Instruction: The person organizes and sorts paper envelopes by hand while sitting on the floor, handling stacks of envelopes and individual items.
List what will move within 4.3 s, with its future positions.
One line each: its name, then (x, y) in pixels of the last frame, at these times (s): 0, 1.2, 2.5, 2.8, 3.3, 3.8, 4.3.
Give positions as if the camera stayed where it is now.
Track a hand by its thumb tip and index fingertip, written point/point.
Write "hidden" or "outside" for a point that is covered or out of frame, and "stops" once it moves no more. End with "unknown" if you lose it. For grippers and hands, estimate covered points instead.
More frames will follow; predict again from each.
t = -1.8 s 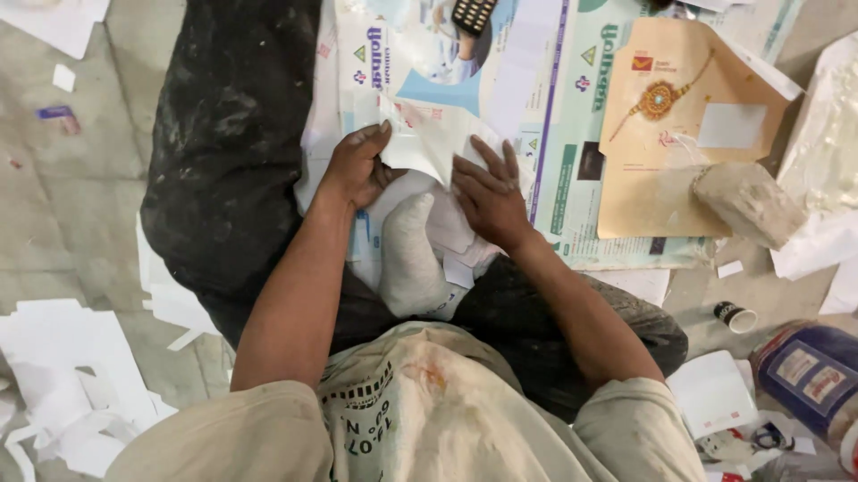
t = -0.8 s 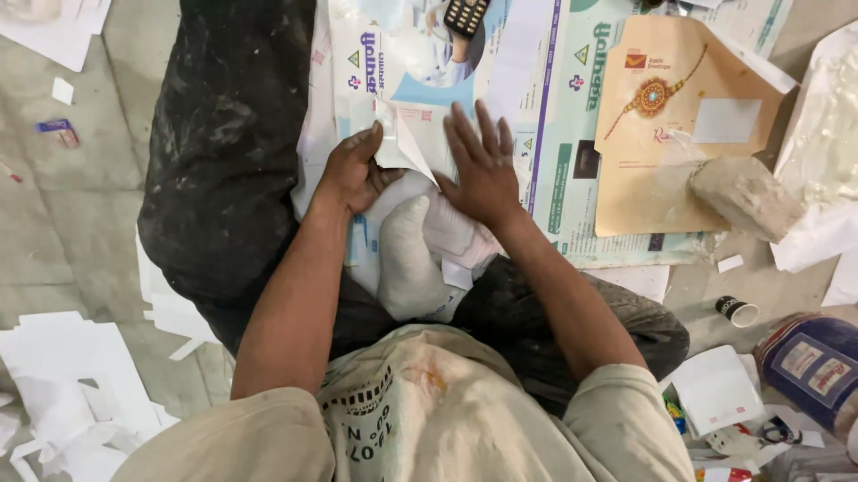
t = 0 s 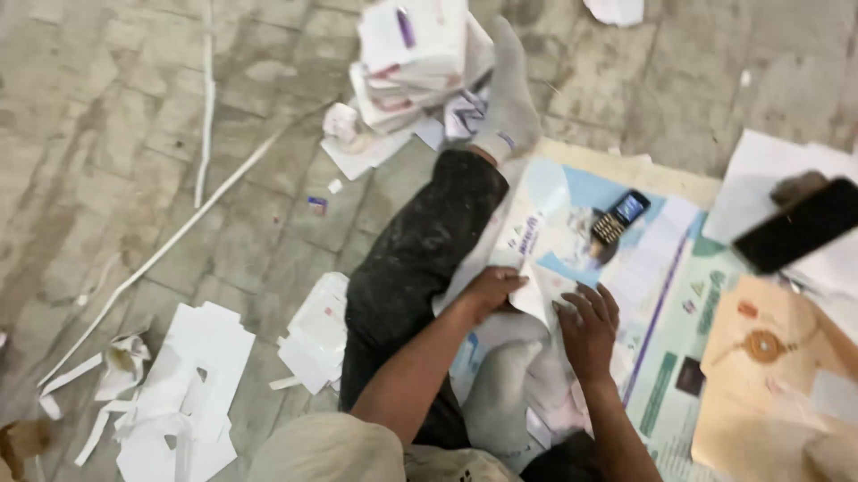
stack of white envelopes with red patterned flaps: (547, 315) (566, 305) (557, 304) (549, 304) stops
left hand: (525, 280)/(526, 284) (541, 269)/(550, 278) (529, 262)/(538, 270) (527, 261)/(538, 270) stops
right hand: (558, 310)/(569, 299) (569, 340)/(590, 303) (576, 309)/(577, 298) (563, 296)/(578, 281) (554, 307)/(575, 282) (547, 322)/(565, 295) (549, 325)/(564, 297)

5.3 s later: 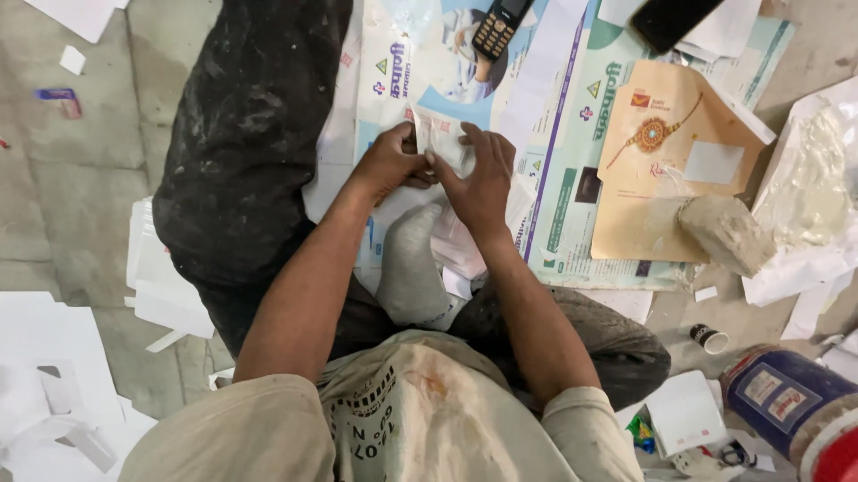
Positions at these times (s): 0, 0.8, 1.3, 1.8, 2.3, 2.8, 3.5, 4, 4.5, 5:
stack of white envelopes with red patterned flaps: (456, 167) (457, 168) (450, 166) (471, 189) (475, 193) (471, 212) (494, 202) (523, 158) (490, 177) (509, 191)
left hand: (437, 155)/(434, 145) (416, 136)/(424, 129) (423, 117)/(428, 116) (477, 153)/(472, 124) (466, 193)/(483, 131) (463, 206)/(481, 140) (475, 191)/(527, 146) (489, 187)/(485, 116) (450, 159)/(452, 126) (509, 268)/(531, 184)
right hand: (439, 156)/(465, 131) (464, 151)/(475, 152) (450, 195)/(454, 170) (448, 217)/(459, 184) (511, 214)/(510, 193) (507, 226)/(526, 203) (495, 221)/(506, 204) (567, 204)/(578, 178) (553, 175)/(547, 154) (541, 185)/(529, 177)

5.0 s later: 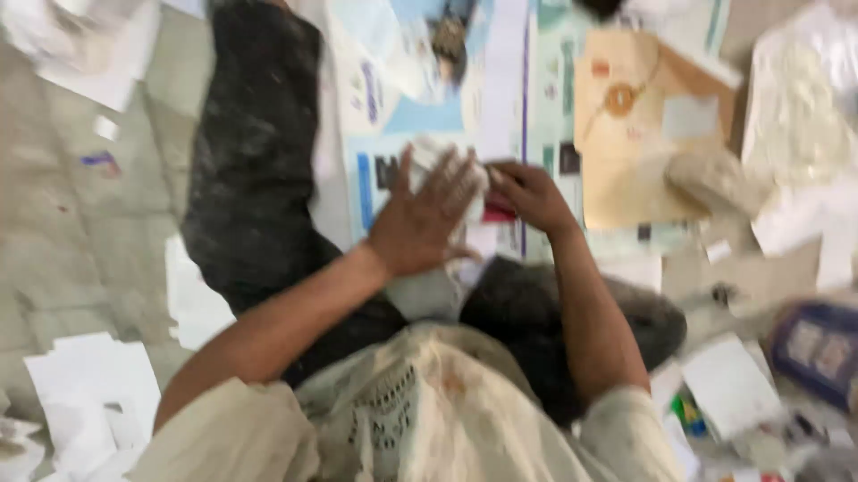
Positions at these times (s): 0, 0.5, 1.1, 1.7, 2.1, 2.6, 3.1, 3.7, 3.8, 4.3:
stack of white envelopes with red patterned flaps: (459, 187) (481, 192) (475, 211) (479, 155) (465, 160) (480, 157) (479, 222) (449, 172) (462, 173) (479, 170)
left hand: (470, 254)/(469, 174) (455, 204)/(453, 190) (446, 211)/(446, 148) (469, 178)/(452, 155) (459, 186)/(433, 180) (471, 181)/(445, 167) (452, 196)/(466, 197) (433, 209)/(430, 144) (427, 209)/(429, 143) (403, 222)/(424, 158)
right hand: (490, 177)/(480, 173) (509, 220)/(522, 192) (482, 226)/(511, 174) (490, 194)/(525, 159) (472, 169)/(480, 137) (478, 229)/(487, 193) (528, 193)/(511, 174) (474, 177)/(501, 140) (485, 174)/(510, 140) (439, 181)/(435, 156)

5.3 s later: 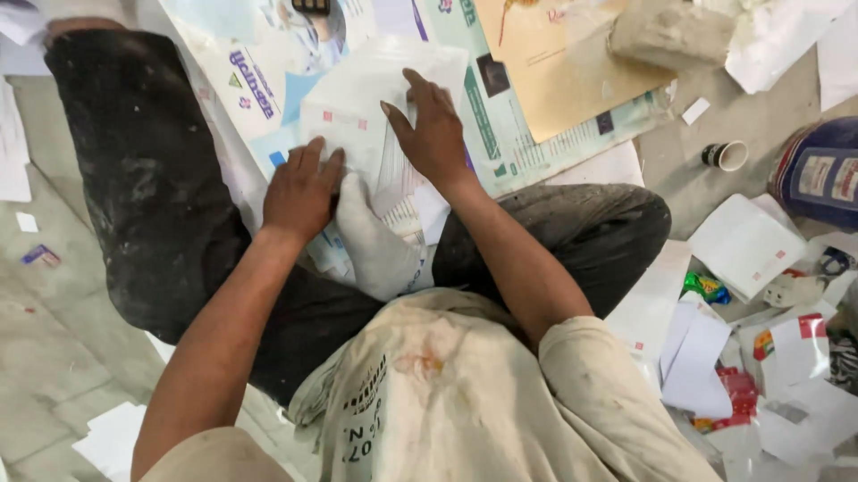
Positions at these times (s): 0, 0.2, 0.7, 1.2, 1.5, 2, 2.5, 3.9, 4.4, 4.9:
stack of white envelopes with red patterned flaps: (373, 123) (380, 126) (379, 114) (366, 145) (390, 97) (413, 95) (401, 93) (354, 159) (360, 140) (375, 172)
left hand: (333, 190)/(339, 151) (334, 196)/(347, 163) (334, 193)/(330, 165) (326, 192)/(320, 185) (354, 123)/(361, 82) (360, 124)/(371, 112) (367, 134)/(382, 94) (342, 191)/(314, 115) (350, 168)/(337, 141) (356, 201)/(352, 177)
right hand: (388, 112)/(411, 72) (381, 133)/(383, 110) (393, 165)/(385, 131) (401, 85)/(405, 56) (396, 126)/(394, 109) (417, 127)/(430, 96) (416, 143)/(407, 128) (386, 180)/(395, 111) (376, 170)/(387, 115) (412, 155)/(418, 128)

